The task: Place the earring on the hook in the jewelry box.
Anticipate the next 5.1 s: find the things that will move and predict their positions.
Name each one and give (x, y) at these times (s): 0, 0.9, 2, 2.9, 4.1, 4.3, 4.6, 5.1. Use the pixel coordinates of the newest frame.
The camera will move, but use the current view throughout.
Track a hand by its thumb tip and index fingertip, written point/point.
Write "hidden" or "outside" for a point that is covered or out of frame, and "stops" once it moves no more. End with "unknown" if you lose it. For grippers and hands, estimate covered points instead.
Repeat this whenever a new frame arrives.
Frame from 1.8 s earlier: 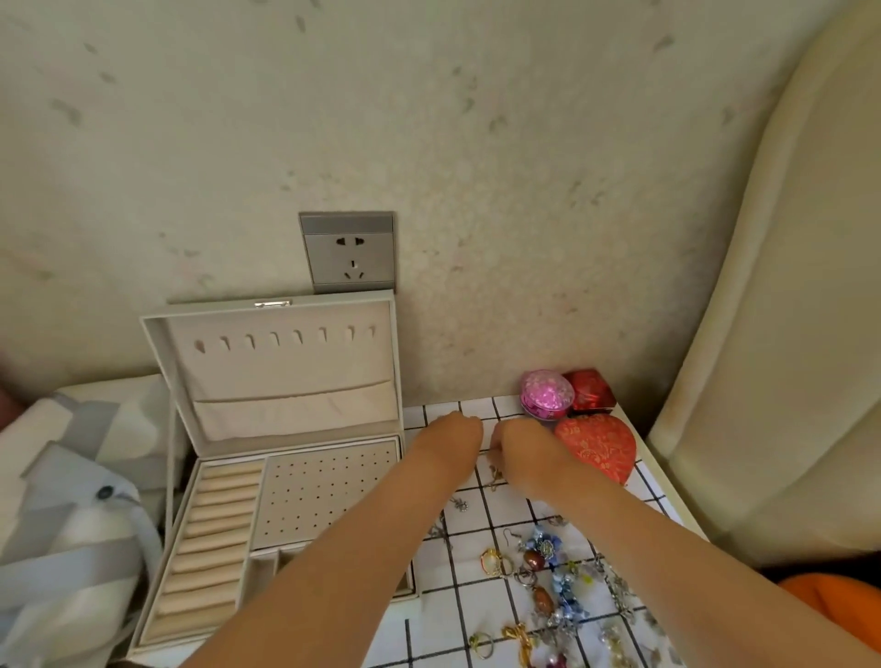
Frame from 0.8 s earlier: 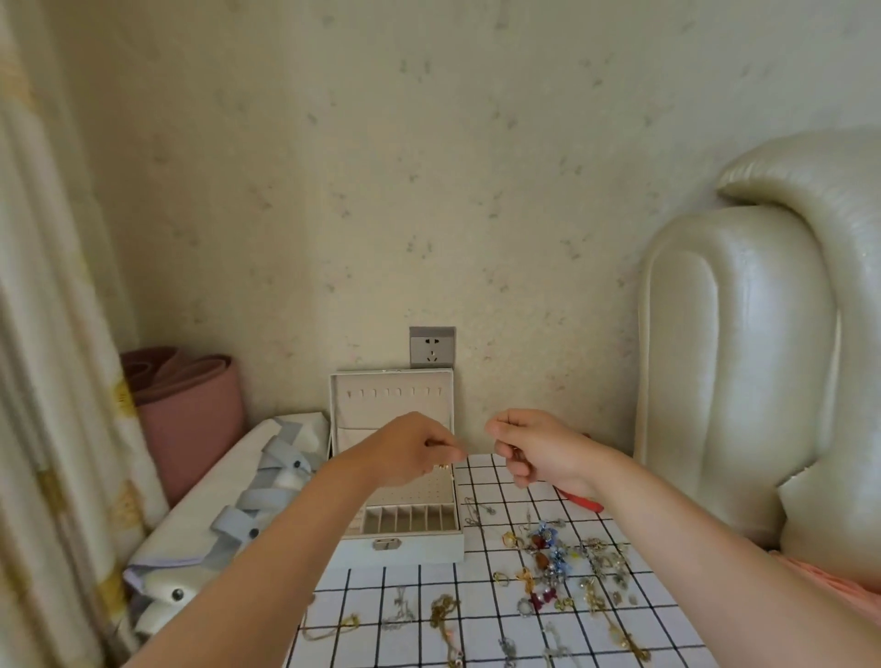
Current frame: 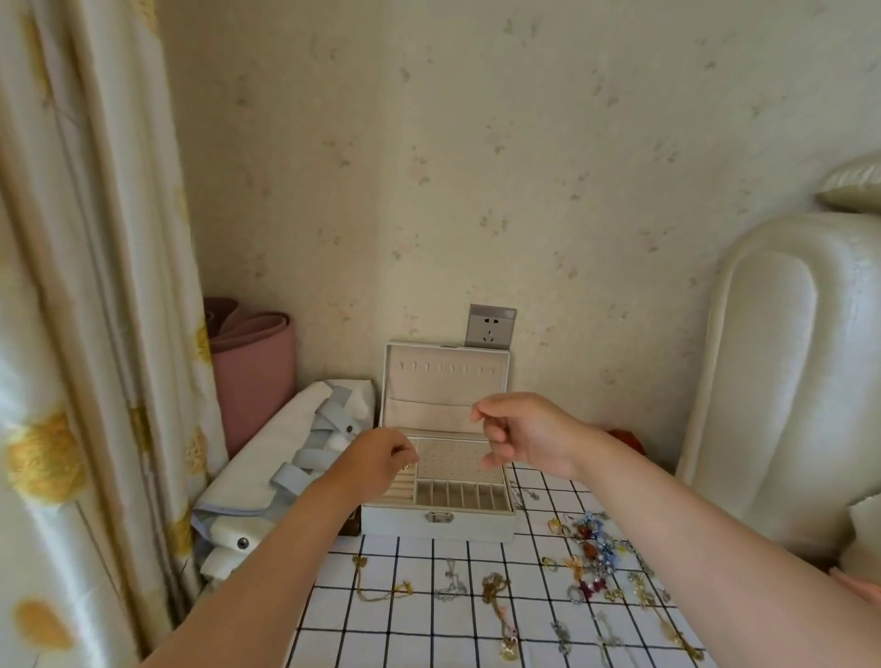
thin gold necklace with small pendant: (438, 443) (404, 391) (391, 399) (397, 383) stops
left hand: (413, 453)/(414, 463) (385, 386)/(402, 392) (383, 367)/(378, 388) (397, 404)/(405, 408) (411, 395)/(416, 393) (396, 406)/(408, 402) (394, 422)/(411, 405) (392, 417)/(404, 406)
right hand: (479, 409)/(470, 423) (408, 383)/(411, 398) (405, 361)/(407, 366) (398, 389)/(397, 402) (404, 409)/(403, 418) (420, 388)/(418, 395) (422, 372)/(420, 382) (415, 395)/(405, 398)

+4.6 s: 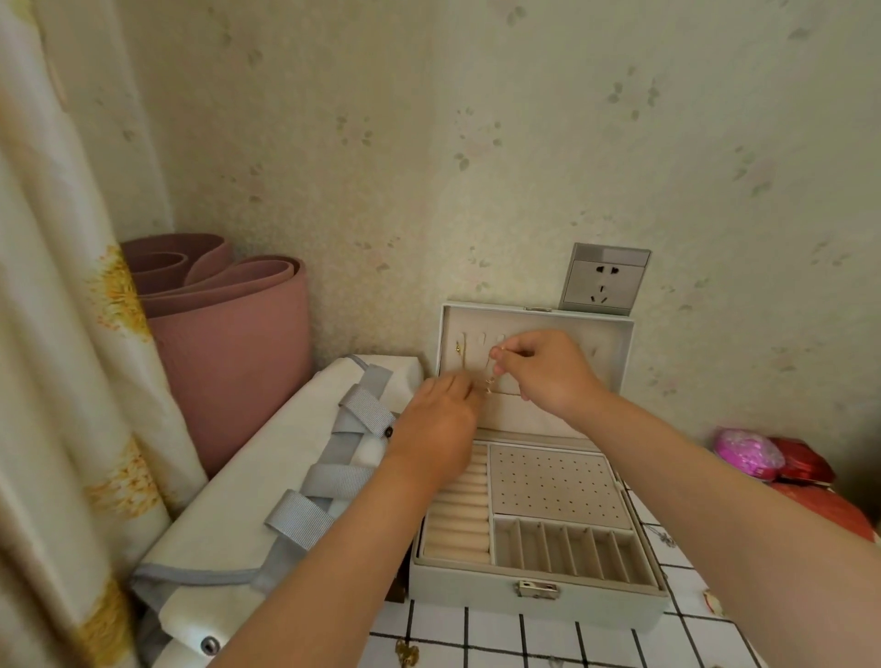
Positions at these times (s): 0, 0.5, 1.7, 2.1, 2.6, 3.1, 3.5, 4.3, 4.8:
thin silver necklace with round pendant: (665, 539) (665, 539) (665, 539) (665, 539) (679, 541) (729, 485) (692, 466) (608, 490) (592, 497)
left hand: (454, 422)/(478, 396) (450, 415)/(468, 398) (610, 461)/(608, 443) (657, 502)/(651, 477) (678, 505)/(679, 485) (700, 456)/(709, 471) (605, 429)/(606, 442) (576, 453)/(575, 450) (533, 463)/(534, 469)
right hand: (497, 348)/(493, 363) (483, 381)/(468, 385) (661, 460)/(645, 451) (668, 541)/(665, 530) (681, 493)/(679, 510) (731, 449)/(715, 461) (697, 436)/(679, 449) (578, 464)/(573, 465) (622, 469)/(612, 477)

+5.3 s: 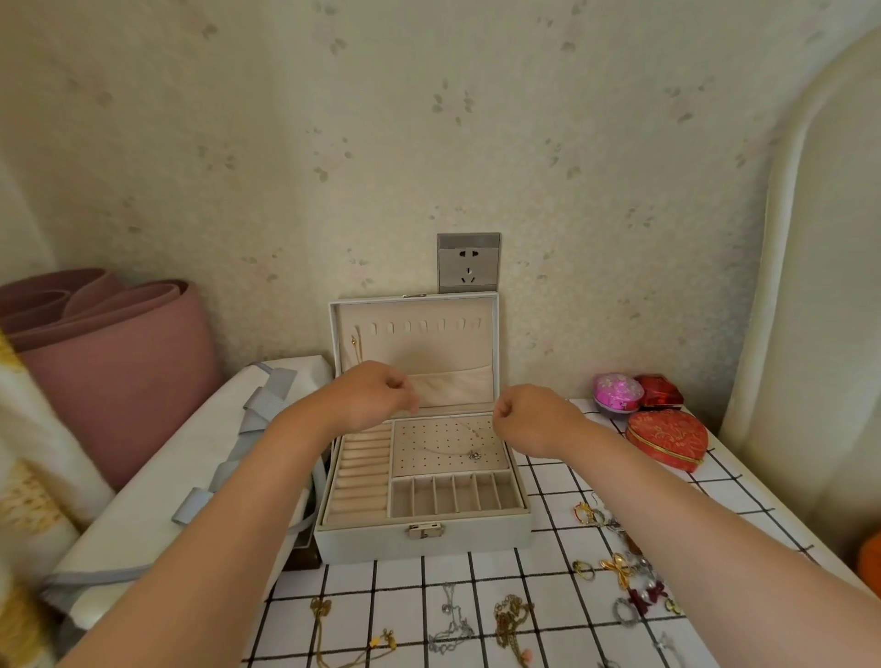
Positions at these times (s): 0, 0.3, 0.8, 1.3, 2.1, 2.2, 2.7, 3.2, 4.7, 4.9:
thin silver necklace with round pendant: (452, 443) (445, 441) (434, 417) (376, 371) (371, 369) (371, 366) (371, 375) (376, 364) (374, 348) (373, 349)
left hand: (420, 394)/(419, 411) (441, 375)/(436, 397) (398, 359)/(399, 379) (349, 334)/(353, 355) (358, 352)/(355, 375) (359, 354)/(368, 366) (360, 369)/(371, 361) (396, 386)/(408, 388) (359, 406)/(370, 379) (362, 400)/(371, 376)
right hand: (504, 424)/(494, 430) (437, 390)/(426, 371) (445, 364)/(433, 378) (374, 317)/(382, 332) (377, 351)/(391, 377) (374, 368)/(376, 390) (374, 381)/(360, 397) (385, 355)/(373, 367) (383, 363)/(373, 367) (386, 377)/(373, 378)

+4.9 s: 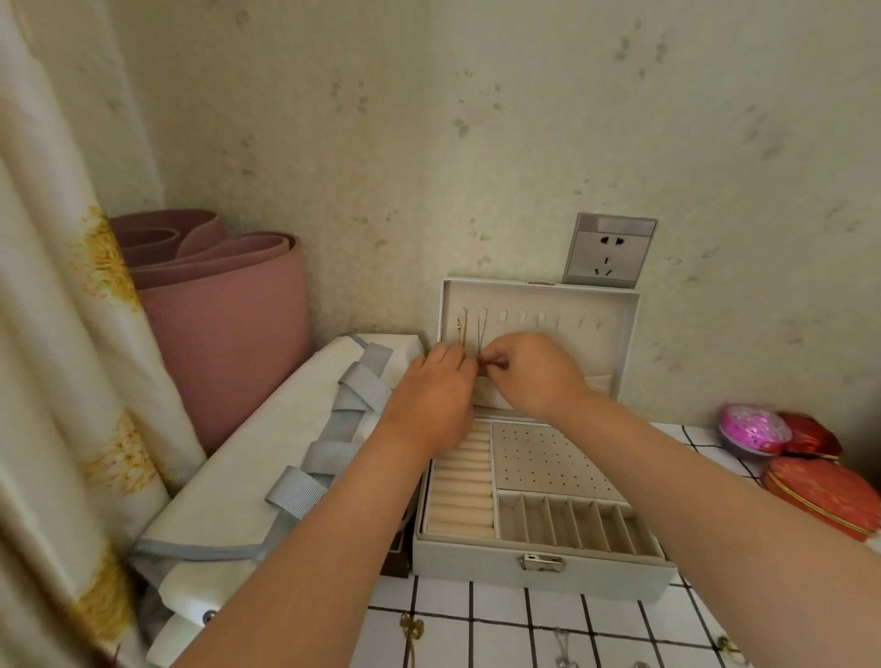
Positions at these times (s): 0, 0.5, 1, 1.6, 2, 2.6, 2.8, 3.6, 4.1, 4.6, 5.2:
gold necklace with gold pendant: (412, 635) (412, 635) (412, 635) (436, 612) (454, 595) (450, 553) (468, 565) (464, 454) (485, 445) (517, 406) (507, 370)
left hand: (464, 393)/(474, 367) (481, 411)/(489, 364) (483, 574)/(491, 575) outside (484, 624)/(479, 635) (498, 545)/(511, 559) (474, 514)/(479, 546) (495, 398)/(506, 417) (533, 428)/(532, 451) (530, 380)/(522, 401) (511, 318)/(496, 341)
right hand: (491, 371)/(475, 369) (501, 386)/(490, 372) (501, 600)/(489, 597) outside/(467, 663) (493, 610)/(497, 636) (527, 531)/(498, 528) (541, 530)/(520, 560) (549, 464)/(533, 479) (545, 431)/(530, 435) (566, 408)/(548, 397) (525, 319)/(517, 330)

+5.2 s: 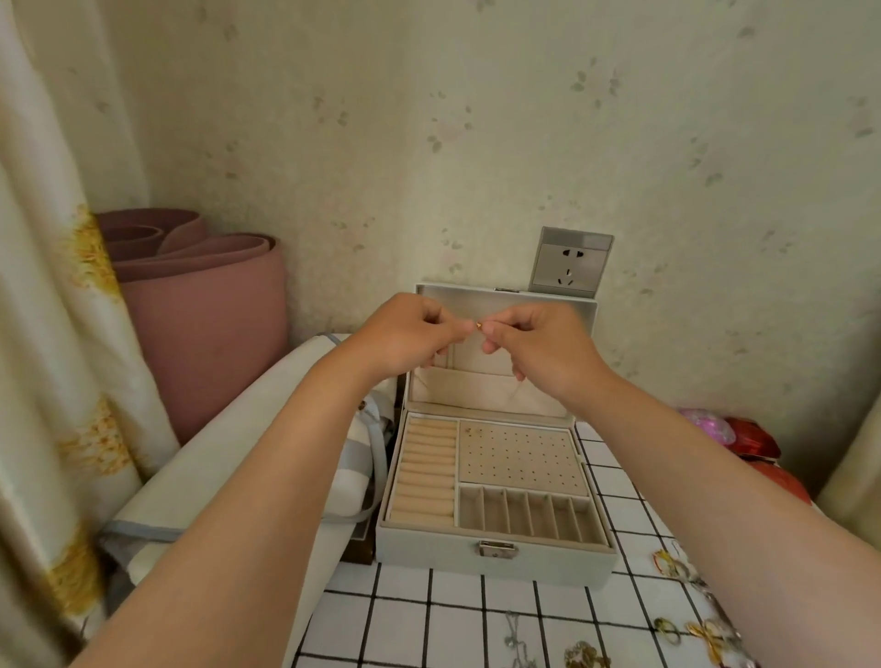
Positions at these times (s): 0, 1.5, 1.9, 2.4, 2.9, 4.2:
gold necklace with gold pendant: (476, 372) (463, 368) (477, 342) (473, 347) (475, 358) (471, 344)
left hand: (474, 321)/(460, 342) (468, 366)/(459, 383) (472, 376)/(475, 367) (488, 383)/(492, 392) (452, 382)/(464, 367) (466, 409)/(472, 369)
right hand: (488, 323)/(480, 332) (457, 349)/(448, 364) (479, 351)/(474, 361) (483, 395)/(472, 389) (479, 370)/(478, 386) (495, 389)/(486, 376)

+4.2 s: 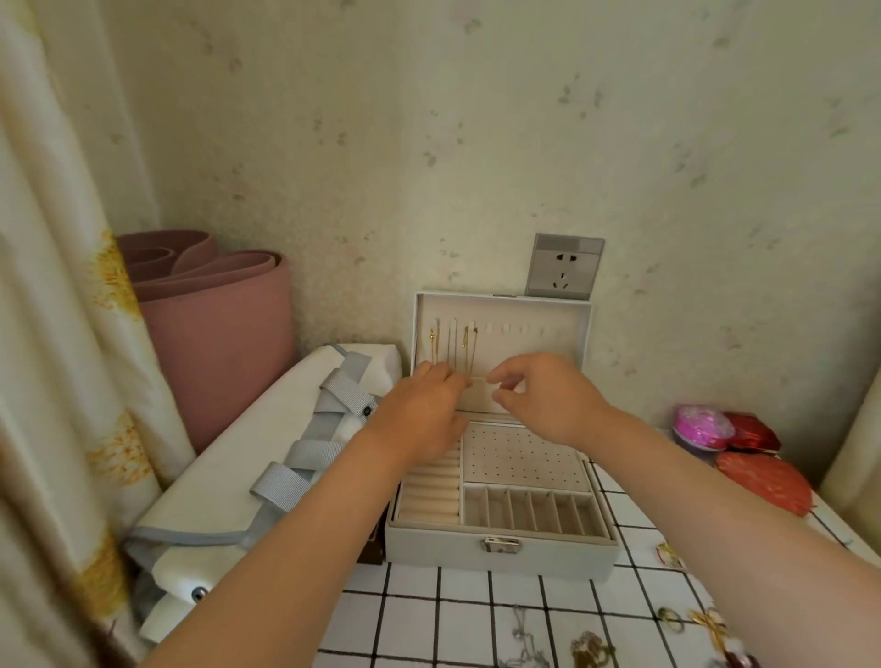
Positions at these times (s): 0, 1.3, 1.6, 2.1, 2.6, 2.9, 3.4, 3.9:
silver necklace with flower-like pendant: (523, 640) (523, 640) (523, 640) (524, 635) (519, 636) (525, 628) (569, 574) (518, 433)
left hand: (469, 411)/(474, 373) (571, 637)/(573, 613) (518, 635)/(522, 621) (526, 623)/(537, 630) (516, 564)/(523, 573) (502, 535)/(520, 534) (458, 500)/(475, 521) (471, 386)/(475, 408)
right hand: (497, 390)/(488, 378) (592, 648)/(580, 641) (533, 629)/(528, 627) (549, 625)/(561, 654) (516, 614)/(511, 616) (524, 562)/(516, 586) (558, 506)/(578, 544) (546, 434)/(551, 483)

